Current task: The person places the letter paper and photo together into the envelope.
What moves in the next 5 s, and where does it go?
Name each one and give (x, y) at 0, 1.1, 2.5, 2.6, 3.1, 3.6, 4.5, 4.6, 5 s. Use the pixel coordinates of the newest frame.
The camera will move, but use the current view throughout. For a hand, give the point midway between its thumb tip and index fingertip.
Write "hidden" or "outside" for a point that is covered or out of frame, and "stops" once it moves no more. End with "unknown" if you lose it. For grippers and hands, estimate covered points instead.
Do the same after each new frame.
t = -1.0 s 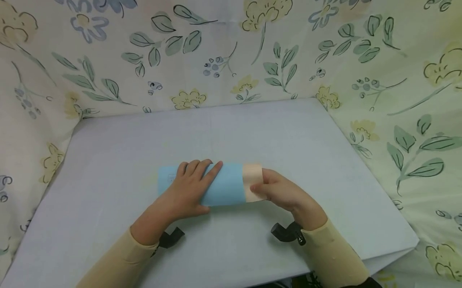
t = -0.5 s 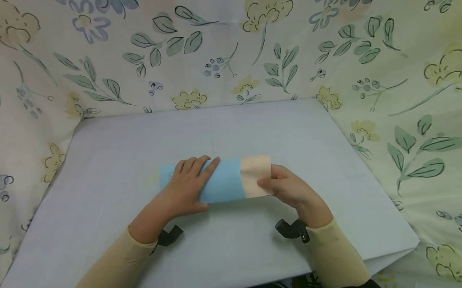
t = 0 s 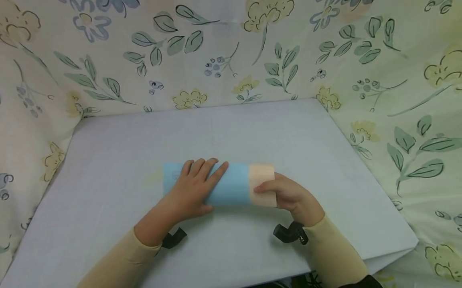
left hand: (219, 188) (223, 192) (211, 182) (211, 182) (212, 183) (213, 183) (217, 188) (217, 188) (220, 191)
right hand: (249, 185) (238, 190) (243, 181) (243, 180) (247, 174) (246, 173) (240, 180) stops

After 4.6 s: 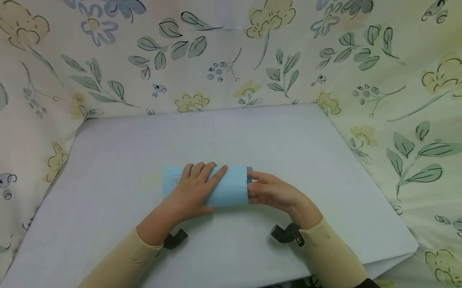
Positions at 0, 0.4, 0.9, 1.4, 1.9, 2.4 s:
light blue envelope: (206, 187) (210, 188) (215, 183) (205, 181) (193, 180) (197, 181)
left hand: (219, 190) (222, 193) (211, 187) (204, 186) (196, 180) (199, 191)
right hand: (241, 182) (243, 180) (254, 170) (255, 168) (252, 172) (251, 174)

